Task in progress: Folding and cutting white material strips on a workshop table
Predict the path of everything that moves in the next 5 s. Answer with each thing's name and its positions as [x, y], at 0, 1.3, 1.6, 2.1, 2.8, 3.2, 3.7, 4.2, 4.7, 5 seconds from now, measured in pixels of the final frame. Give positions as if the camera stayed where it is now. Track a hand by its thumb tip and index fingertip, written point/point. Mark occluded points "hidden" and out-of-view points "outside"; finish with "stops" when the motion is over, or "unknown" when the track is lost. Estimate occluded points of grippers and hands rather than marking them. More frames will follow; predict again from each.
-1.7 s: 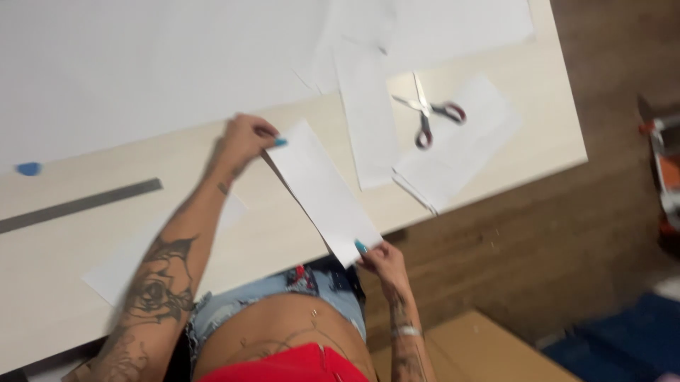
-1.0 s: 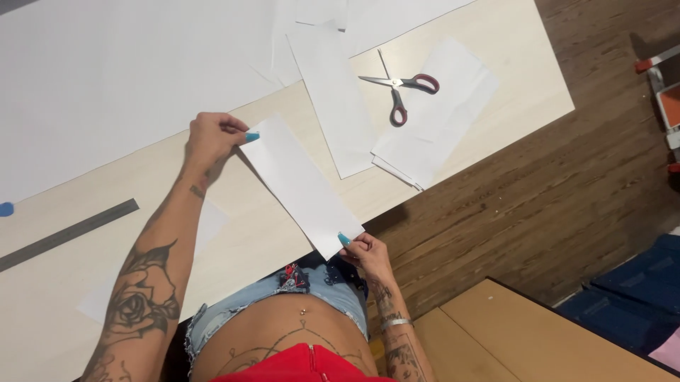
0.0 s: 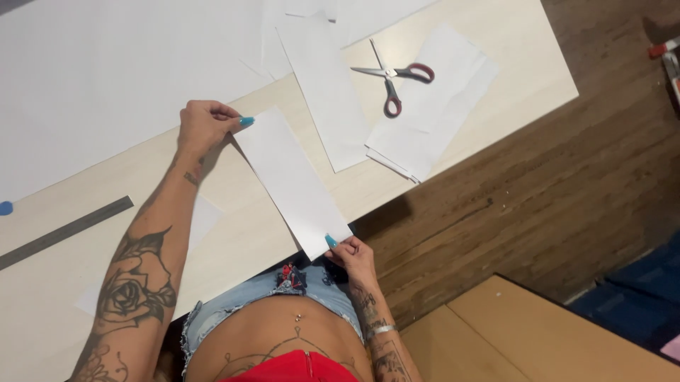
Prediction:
white material strip: [292, 183] [297, 186] [298, 187] [296, 187] [296, 189] [323, 190] [232, 212] [133, 274] [168, 219] [338, 187]
left hand: [245, 126]/[239, 117] [285, 149]/[271, 118] [284, 149]/[270, 119] [282, 150]/[269, 119] [282, 154]/[262, 121] [269, 198]/[249, 165] [167, 238]/[151, 238] [83, 339]/[82, 333] [166, 284]/[189, 262] [275, 82]/[279, 57]
right hand: [331, 246]/[335, 245] [322, 247]/[328, 249] [323, 251]/[330, 251] [320, 243]/[320, 240] [330, 241]/[332, 240] [396, 216]/[398, 208] [317, 189]/[316, 188] [186, 218]/[188, 216] [203, 274]/[182, 208] [344, 233]/[339, 224]

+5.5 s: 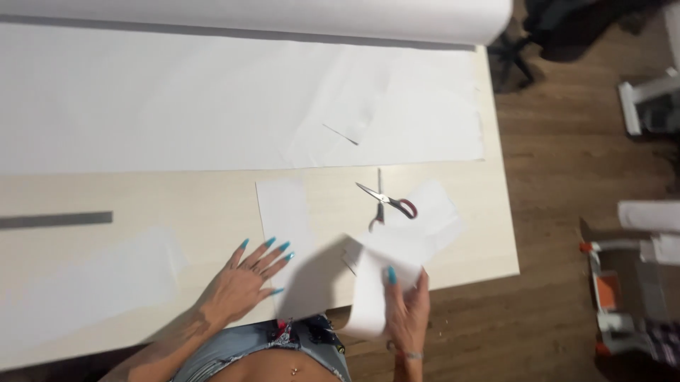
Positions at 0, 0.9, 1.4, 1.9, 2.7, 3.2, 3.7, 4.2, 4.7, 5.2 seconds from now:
white material strip: [380, 278] [284, 257] [281, 291] [290, 287] [270, 274] [268, 274] stops
white material strip: [287, 239] hidden hidden hidden hidden hidden hidden [207, 225] [137, 157] [269, 258]
left hand: [280, 289]/[288, 257] [281, 248]/[283, 216] [260, 255]/[250, 210] [234, 250]/[235, 241] [232, 243]/[230, 230] [231, 244]/[229, 227] [218, 237]/[215, 219] [190, 207]/[185, 200] [51, 130]/[58, 123] [231, 210]/[228, 202]
right hand: [389, 274]/[400, 260] [302, 329]/[308, 333] [318, 336]/[322, 338] [326, 331]/[330, 328] [322, 314]/[329, 311] [321, 318]/[326, 313] [318, 316]/[328, 310] [320, 310]/[325, 311] [322, 305]/[331, 313] [330, 308]/[329, 315]

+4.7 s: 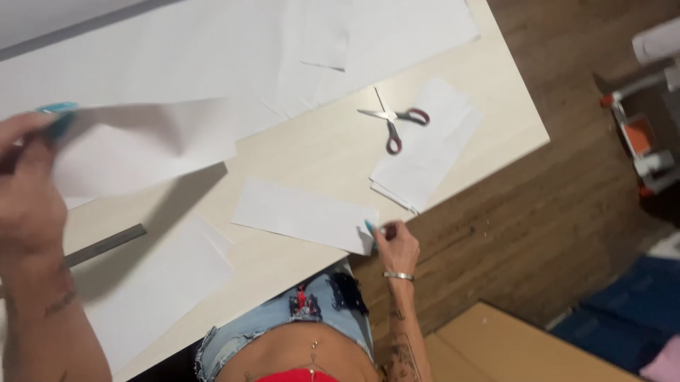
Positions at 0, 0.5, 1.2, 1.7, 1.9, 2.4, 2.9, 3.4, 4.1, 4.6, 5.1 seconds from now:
white material strip: [305, 215] [307, 216] [310, 216] [314, 215] [319, 216] [308, 219] [307, 215] [305, 217] [306, 223] [391, 226] [335, 217]
white material strip: [143, 146] [312, 200] hidden hidden hidden hidden hidden hidden hidden [283, 200] [246, 213]
left hand: [53, 137]/[55, 126] [253, 163]/[247, 157] [257, 209]/[236, 194] [265, 203]/[237, 182] [270, 196]/[253, 173] [254, 212]/[247, 209] [246, 204]/[238, 199] [245, 209]/[238, 202] [249, 207]/[244, 197] [223, 191]/[218, 183] [246, 205]/[243, 196]
right hand: [372, 228]/[383, 233] [381, 226]/[383, 233] [367, 249]/[377, 248] [376, 238]/[381, 232] [385, 238]/[390, 233] [369, 252]/[374, 250] [369, 257]/[374, 249] [367, 259]/[373, 251] [369, 253]/[376, 249] [444, 265]/[451, 256] [398, 251]/[406, 243]

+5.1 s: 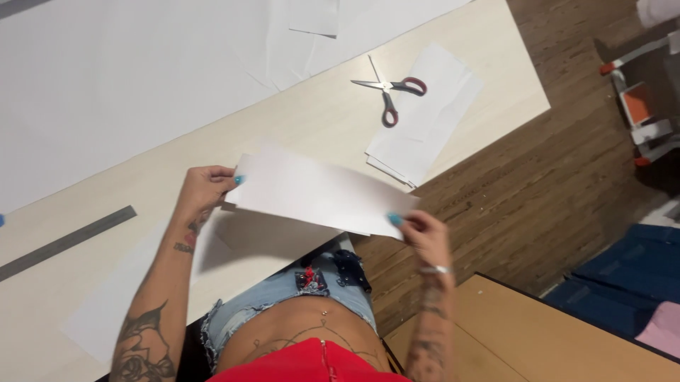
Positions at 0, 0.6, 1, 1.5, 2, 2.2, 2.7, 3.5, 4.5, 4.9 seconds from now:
white material strip: [329, 192] [304, 197] [302, 204] [298, 206] [298, 208] [298, 208] [297, 208] [295, 208] [297, 201] [297, 201]
left hand: [237, 183]/[234, 174] [249, 185]/[242, 177] [243, 191]/[238, 182] [232, 197]/[229, 188] [234, 195]/[229, 191] [235, 195]/[229, 191] [229, 202]/[225, 190] [225, 206]/[224, 193] [259, 224]/[258, 196] [262, 224]/[259, 194]
right hand: [394, 224]/[403, 215] [371, 227]/[378, 221] [367, 237]/[373, 232] [367, 236]/[371, 231] [365, 234]/[370, 231] [365, 235]/[369, 232] [363, 238]/[369, 233] [361, 241]/[367, 232] stops

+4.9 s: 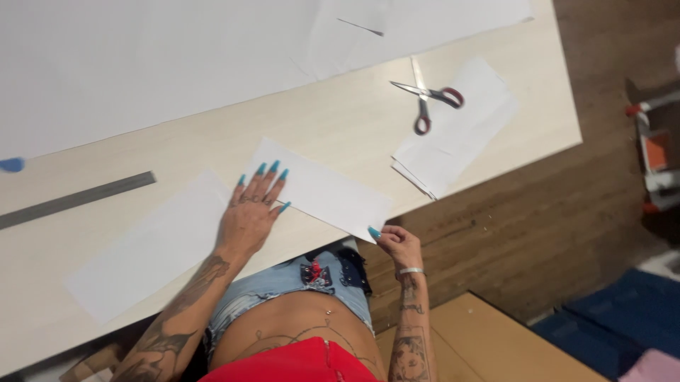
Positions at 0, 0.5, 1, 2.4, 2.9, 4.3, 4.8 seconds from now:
white material strip: [319, 191] [318, 188] [319, 190] [104, 245] [36, 302] [568, 124] [587, 159]
left hand: [283, 208]/[285, 178] [284, 208]/[285, 177] [288, 208]/[297, 183] [73, 304]/[23, 315] [30, 359]/[46, 324] [269, 171]/[251, 142] [427, 115]/[456, 87]
right hand: [375, 236]/[382, 229] [375, 235]/[381, 230] [378, 237]/[384, 230] [134, 255]/[131, 239] [142, 252]/[142, 241] [549, 184]/[545, 181] [612, 200]/[607, 201]

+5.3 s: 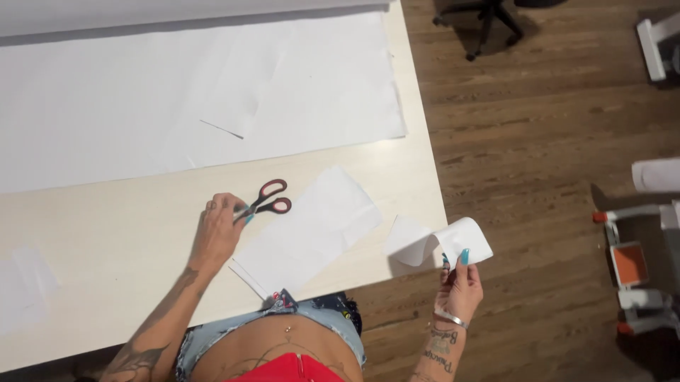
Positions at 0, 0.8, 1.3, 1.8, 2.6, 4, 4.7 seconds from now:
white material strip: [441, 240] [472, 214] [358, 199] [198, 222] [68, 312] [102, 278] [106, 278]
white material strip: [242, 87] [248, 78] [176, 246] [110, 266] [110, 266] hidden hidden
white material strips, small stack: [25, 292] [25, 292] [25, 292] outside outside stops
red and black scissors: [253, 209] [325, 182] stops
left hand: [245, 220]/[243, 209] [225, 128]/[223, 107] [124, 312]/[126, 284] [10, 322]/[6, 284] outside/[56, 285] [15, 297]/outside [28, 288]/[23, 276]
right hand: [464, 256]/[461, 254] [508, 238]/[502, 238] [371, 216]/[377, 216] [242, 288]/[283, 256] [113, 327]/[126, 312] [185, 272]/[212, 268] [193, 290]/[215, 280]

